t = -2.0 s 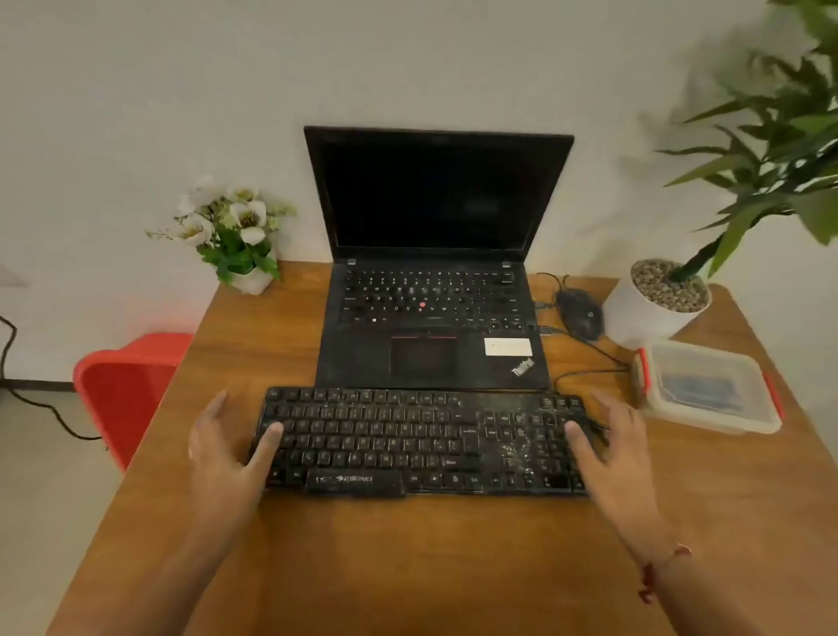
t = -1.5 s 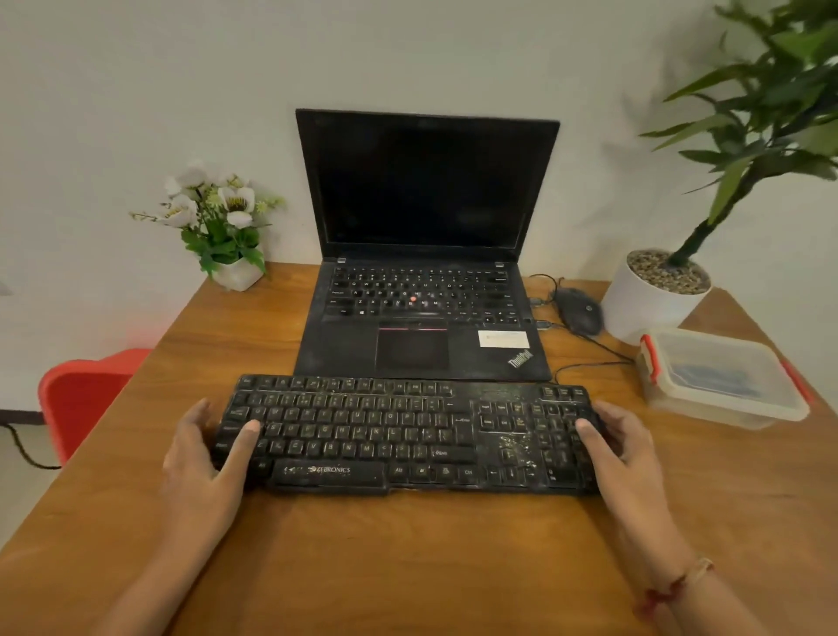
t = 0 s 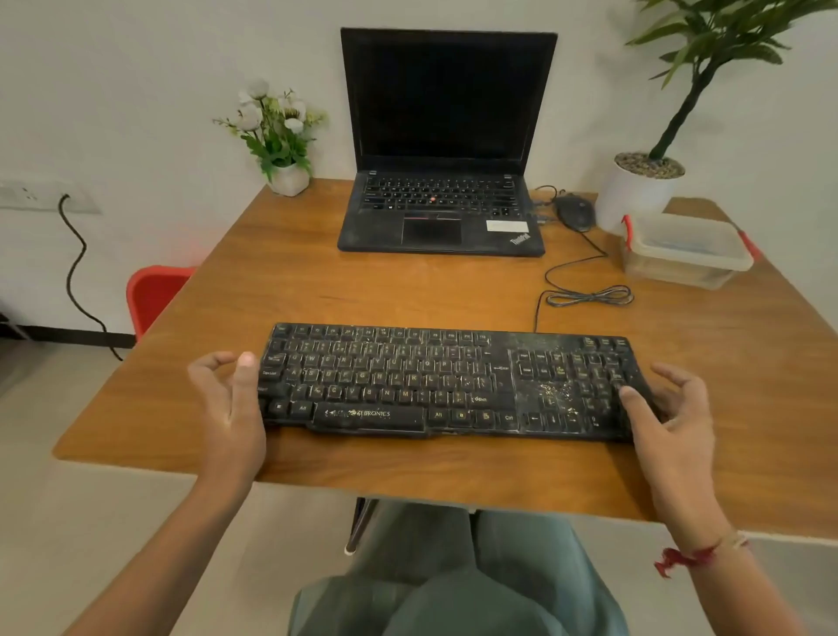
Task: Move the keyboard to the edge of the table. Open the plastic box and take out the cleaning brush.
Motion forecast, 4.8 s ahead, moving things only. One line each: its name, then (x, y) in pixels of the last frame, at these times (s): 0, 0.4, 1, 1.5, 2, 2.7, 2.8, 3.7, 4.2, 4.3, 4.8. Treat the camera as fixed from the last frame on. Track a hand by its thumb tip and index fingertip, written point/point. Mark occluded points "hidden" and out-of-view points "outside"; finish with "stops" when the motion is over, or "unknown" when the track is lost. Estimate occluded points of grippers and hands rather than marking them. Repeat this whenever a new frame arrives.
black wired keyboard: (449, 382) (447, 385) (426, 383) stops
clear plastic box with red latches: (683, 257) (683, 257) (683, 257) (683, 257) (681, 262) (730, 335) (733, 337) (728, 347) (727, 347) (726, 346) (731, 341)
translucent plastic lid: (687, 240) (687, 240) (687, 240) (687, 240) (687, 246) (738, 320) (741, 323) (742, 324) (747, 324) stops
left hand: (246, 357)/(234, 353) (235, 354)/(230, 362) (224, 355)/(210, 346) (453, 381)/(434, 332) (589, 284)/(569, 245) (681, 317)/(657, 304) (691, 317)/(663, 311) (664, 328)/(671, 322) (663, 373)/(631, 276) (660, 377)/(631, 274) (686, 372)/(650, 249)
right hand: (623, 384)/(648, 356) (619, 384)/(640, 363) (625, 384)/(640, 365) (685, 270)/(698, 240) (656, 279)/(655, 243) (695, 367)/(699, 312) (709, 356)/(705, 318) (790, 347)/(791, 347) (744, 320)/(743, 262) (715, 374)/(694, 274) (697, 379)/(662, 266)

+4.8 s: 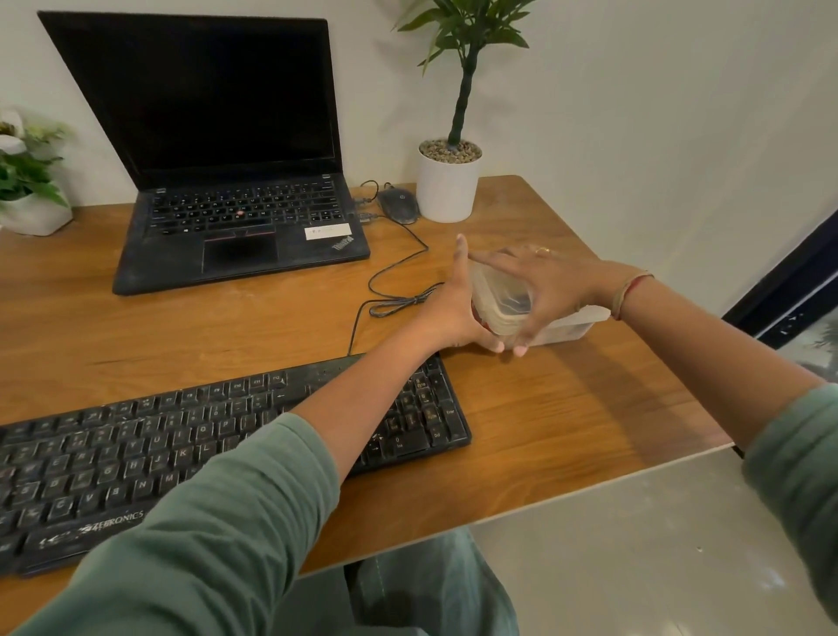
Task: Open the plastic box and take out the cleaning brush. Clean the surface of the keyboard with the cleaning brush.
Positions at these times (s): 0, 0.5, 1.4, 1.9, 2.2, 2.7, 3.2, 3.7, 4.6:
clear plastic box with red latches: (537, 309) (536, 309) (538, 306) (538, 306) (533, 305) (535, 309) (537, 309) (533, 293) (533, 293)
translucent plastic lid: (534, 291) (550, 219) (572, 392) (569, 395) (558, 388) stops
black cleaning brush: hidden (535, 306) (535, 306) (535, 306) (535, 306) (532, 305) (523, 256) (291, 353) (88, 420)
left hand: (505, 349)/(453, 236) (505, 347)/(449, 248) (528, 347)/(520, 348) (504, 351)/(509, 355) (502, 324)/(490, 320) (512, 319)/(497, 311) (512, 306)/(488, 316) (298, 401)/(268, 308) (108, 453)/(73, 403)
right hand: (511, 356)/(465, 251) (516, 248)/(547, 117) (630, 350)/(615, 346) (608, 347)/(601, 354) (598, 285)/(588, 284) (541, 313)/(510, 291) (516, 279)/(497, 241) (305, 384)/(246, 317) (91, 407)/(117, 376)

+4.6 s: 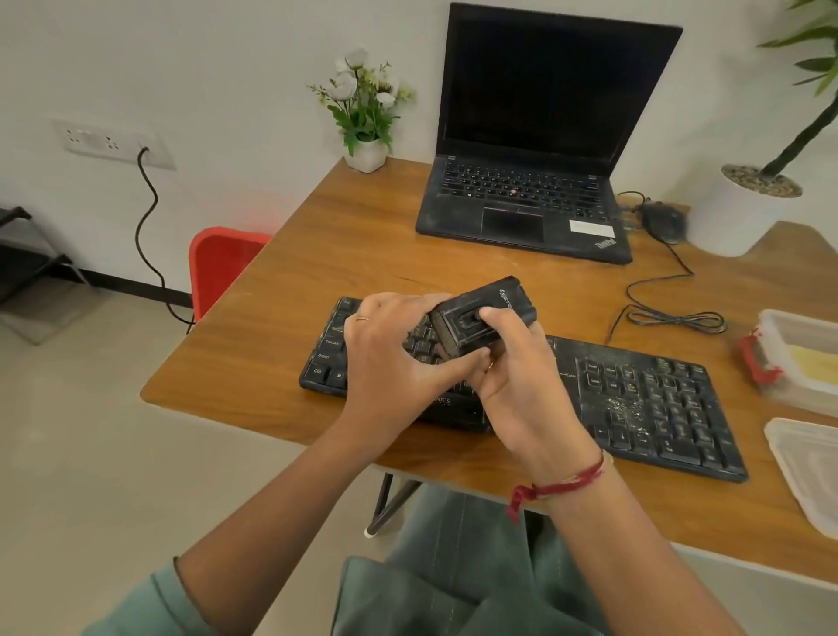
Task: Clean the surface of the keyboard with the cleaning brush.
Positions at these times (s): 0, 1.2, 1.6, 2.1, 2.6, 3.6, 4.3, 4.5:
black cleaning brush: (482, 316) (471, 319) (488, 317) (595, 370) (604, 351) (338, 280) (318, 302) (351, 260)
left hand: (487, 345)/(455, 300) (474, 358)/(437, 292) (450, 349)/(437, 320) (328, 407)/(338, 273) (343, 402)/(350, 278) (350, 385)/(334, 256) (349, 378)/(358, 290) (348, 388)/(328, 255)
right hand: (477, 308)/(477, 292) (452, 316)/(448, 304) (464, 317)/(463, 304) (560, 363)/(591, 343) (570, 343)/(596, 327) (326, 303)/(336, 282) (313, 329)/(312, 304) (337, 283)/(349, 266)

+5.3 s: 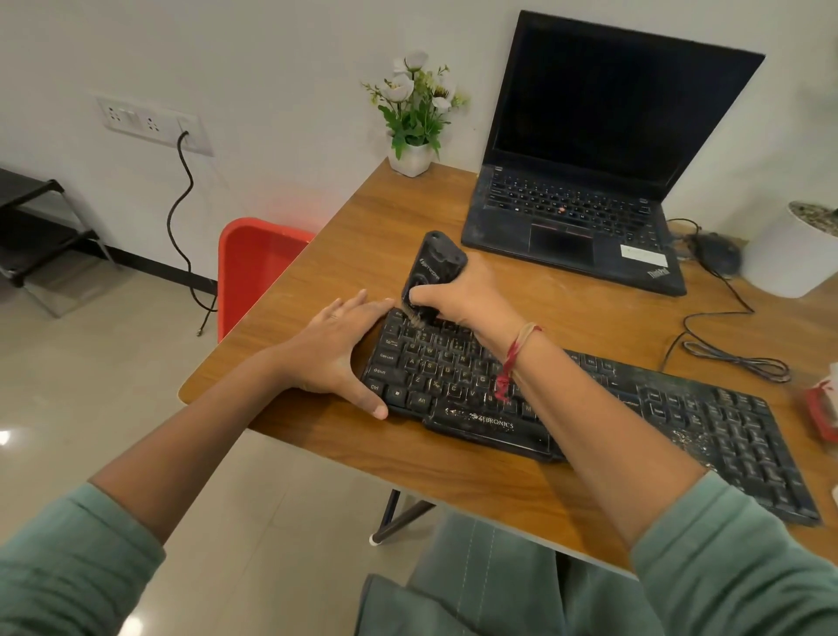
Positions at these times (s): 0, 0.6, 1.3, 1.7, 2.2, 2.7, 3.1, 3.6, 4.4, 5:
black cleaning brush: (431, 277) (416, 287) (433, 275) (408, 277) (405, 283) (410, 282) (430, 275) (387, 303) (462, 270) (435, 278)
right hand: (405, 295)/(425, 283) (393, 305)/(410, 291) (405, 281)/(424, 281) (388, 297)/(412, 282) (378, 307)/(399, 291) (389, 304)/(406, 292) (409, 297)/(429, 284) (366, 332)/(390, 320) (435, 286)/(449, 268) (415, 300)/(442, 296)

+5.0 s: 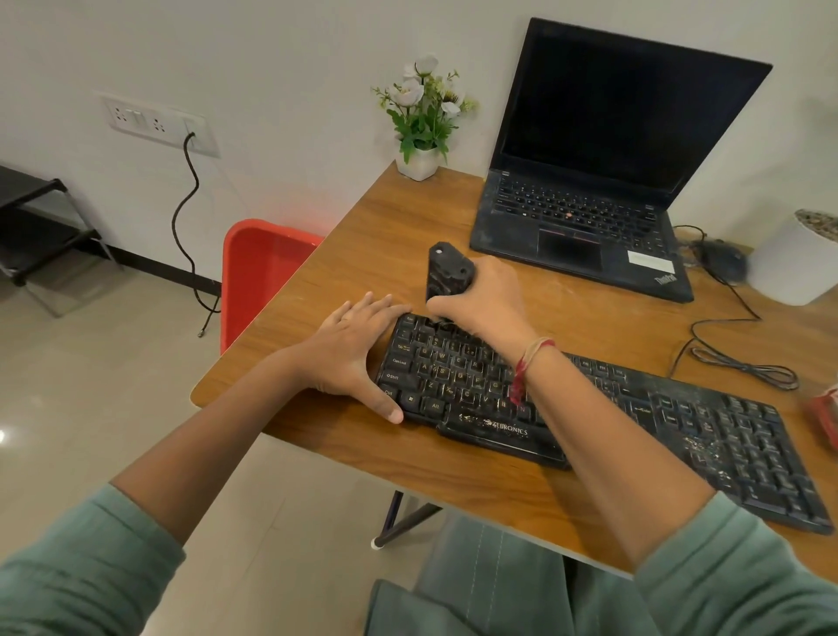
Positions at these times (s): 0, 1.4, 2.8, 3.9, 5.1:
black cleaning brush: (448, 282) (425, 306) (408, 327) (446, 322) (481, 294)
right hand: (428, 304)/(456, 300) (402, 328)/(428, 325) (388, 345)/(408, 339) (422, 346)/(436, 329) (450, 309)/(468, 293)

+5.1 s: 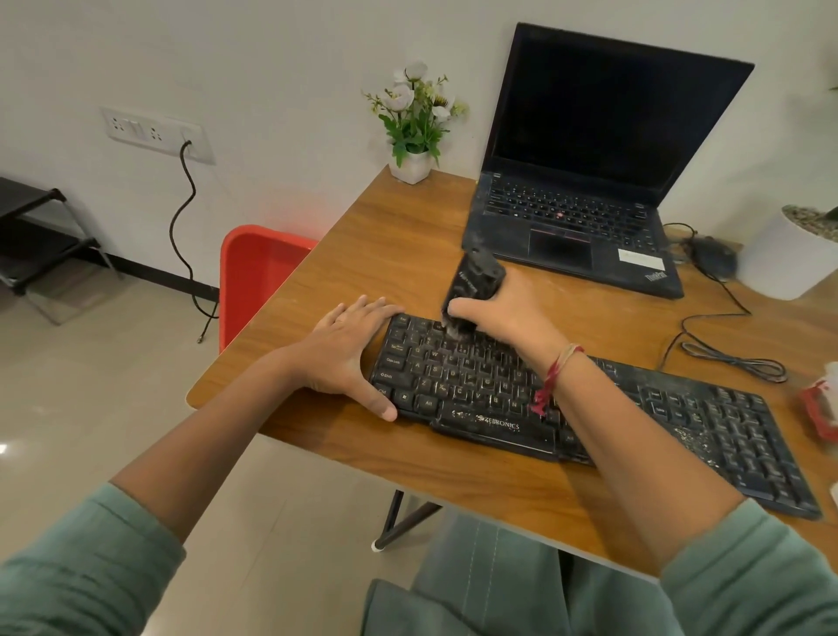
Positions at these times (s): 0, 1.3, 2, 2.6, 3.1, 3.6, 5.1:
black cleaning brush: (471, 292) (505, 289) (455, 314) (400, 335) (407, 312) (379, 334) (431, 344)
left hand: (399, 415)/(404, 306) (399, 413)/(405, 305) (398, 413)/(405, 305) (400, 412)/(406, 312) (404, 411)/(410, 310) (388, 437)/(411, 346) (379, 425)/(404, 300)
right hand: (442, 308)/(459, 291) (481, 291)/(496, 282) (431, 334)/(445, 319) (384, 362)/(409, 355) (384, 338)/(406, 330) (375, 360)/(377, 333) (415, 374)/(429, 357)

